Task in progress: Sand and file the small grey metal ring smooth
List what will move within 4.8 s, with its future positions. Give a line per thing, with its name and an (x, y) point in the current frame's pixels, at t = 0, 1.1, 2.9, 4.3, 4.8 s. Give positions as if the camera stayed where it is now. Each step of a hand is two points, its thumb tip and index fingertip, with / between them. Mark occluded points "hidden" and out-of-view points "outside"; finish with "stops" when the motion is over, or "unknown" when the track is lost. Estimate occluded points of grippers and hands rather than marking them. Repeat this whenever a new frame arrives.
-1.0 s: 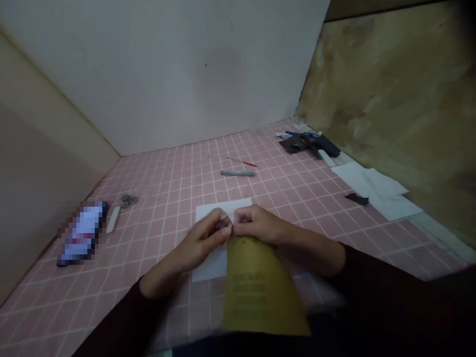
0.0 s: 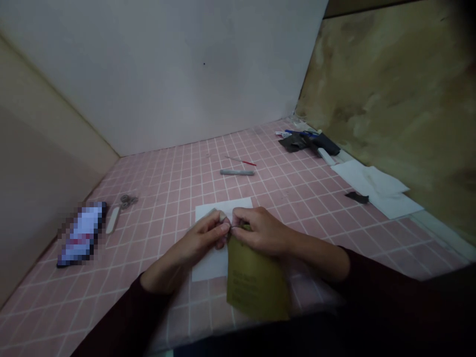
yellow-backed sandpaper sheet: (256, 280) (268, 282) (244, 278) (235, 281) (239, 280)
left hand: (230, 225)/(228, 230) (230, 230)/(227, 231) (224, 235)/(220, 234) (223, 232)/(215, 236) (222, 233)/(213, 236)
right hand: (237, 231)/(241, 231) (227, 235)/(239, 234) (218, 237)/(234, 239) stops

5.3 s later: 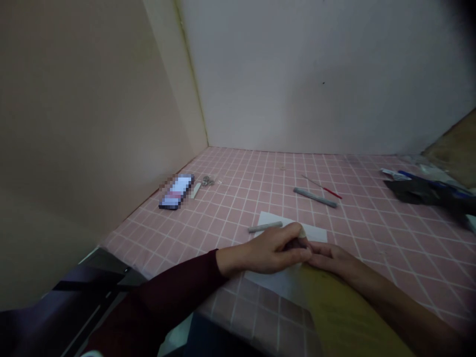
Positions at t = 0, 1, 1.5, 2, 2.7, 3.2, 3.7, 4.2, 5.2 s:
yellow-backed sandpaper sheet: (348, 315) (310, 311) (330, 315) (350, 316) (315, 313) (348, 316) (331, 314) (309, 312) (355, 330)
right hand: (301, 250)/(305, 262) (298, 252)/(313, 265) (301, 250)/(305, 257) (303, 253)/(306, 263) (300, 253)/(315, 265) stops

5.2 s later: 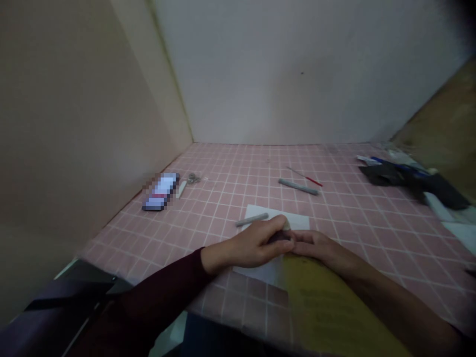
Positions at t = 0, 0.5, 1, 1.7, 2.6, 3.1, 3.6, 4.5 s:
yellow-backed sandpaper sheet: (330, 307) (308, 302) (333, 320) (318, 304) (315, 308) (317, 310) stops
small grey metal ring: (287, 238) (291, 232) (297, 240) (293, 238) stops
left hand: (295, 247)/(284, 243) (298, 235)/(286, 237) (304, 245)/(290, 245) (298, 235)/(286, 243) (299, 240)/(289, 242) stops
right hand: (283, 245)/(293, 253) (296, 241)/(302, 246) (297, 247)/(305, 251) (300, 244)/(308, 248) (300, 247)/(308, 251) (299, 244)/(309, 248) (296, 244)/(307, 249) (292, 243)/(301, 247)

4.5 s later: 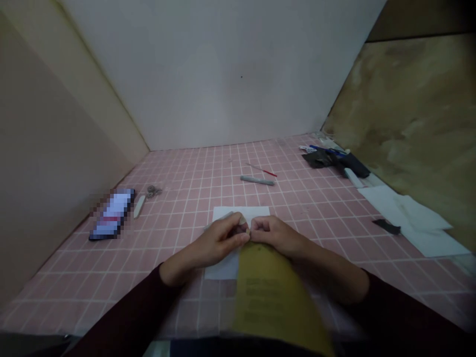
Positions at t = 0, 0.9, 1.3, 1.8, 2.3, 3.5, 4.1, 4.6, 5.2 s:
yellow-backed sandpaper sheet: (274, 296) (279, 297) (270, 290) (269, 288) (257, 291) (268, 291) (263, 289) (265, 291) (278, 295)
left hand: (251, 236)/(244, 238) (250, 239)/(242, 240) (249, 242)/(238, 239) (248, 241)/(235, 241) (246, 237)/(233, 243) (253, 233)/(245, 235) (245, 232)/(235, 244) (247, 234)/(240, 239) (251, 239)/(245, 238)

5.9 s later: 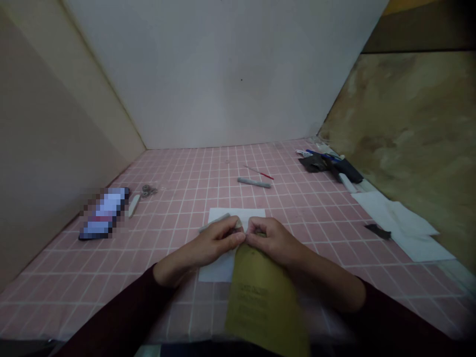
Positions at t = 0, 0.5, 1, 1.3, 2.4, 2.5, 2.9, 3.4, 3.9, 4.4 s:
yellow-backed sandpaper sheet: (263, 297) (271, 297) (284, 295) (263, 294) (278, 298) (279, 296) (288, 299) (271, 299) (272, 304) (282, 296)
left hand: (246, 236)/(236, 243) (246, 240)/(237, 244) (246, 241)/(241, 240) (245, 237)/(236, 245) (247, 237)/(246, 237) (245, 232)/(247, 234) (246, 233)/(247, 232) (248, 238)/(245, 239) stops
right hand: (244, 241)/(254, 242) (241, 241)/(254, 242) (241, 239)/(255, 241) (244, 241)/(256, 244) (247, 240)/(258, 240) (249, 237)/(260, 238) (254, 236)/(265, 238) (248, 238)/(259, 242) stops

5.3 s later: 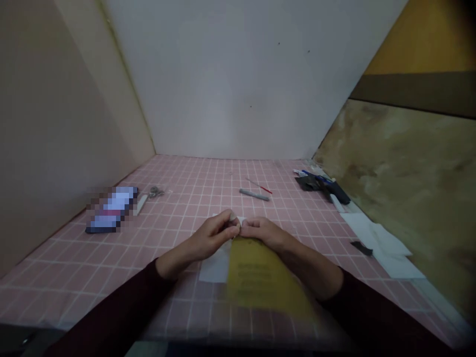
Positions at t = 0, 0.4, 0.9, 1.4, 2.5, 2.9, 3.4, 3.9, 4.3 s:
yellow-backed sandpaper sheet: (262, 278) (248, 286) (261, 270) (270, 269) (272, 283) (266, 278) (259, 282) (264, 285) (277, 270)
left hand: (239, 228)/(235, 232) (238, 228)/(230, 234) (238, 227)/(233, 234) (238, 223)/(236, 232) (245, 233)/(243, 225) (247, 231)/(243, 235) (245, 232)/(242, 235) (245, 228)/(242, 231) (237, 219)/(241, 220)
right hand: (236, 231)/(246, 236) (235, 232)/(244, 237) (234, 232)/(240, 239) (237, 230)/(240, 238) (246, 230)/(259, 237) (247, 235)/(254, 240) (246, 236)/(253, 239) (245, 234)/(256, 238) (251, 221)/(254, 227)

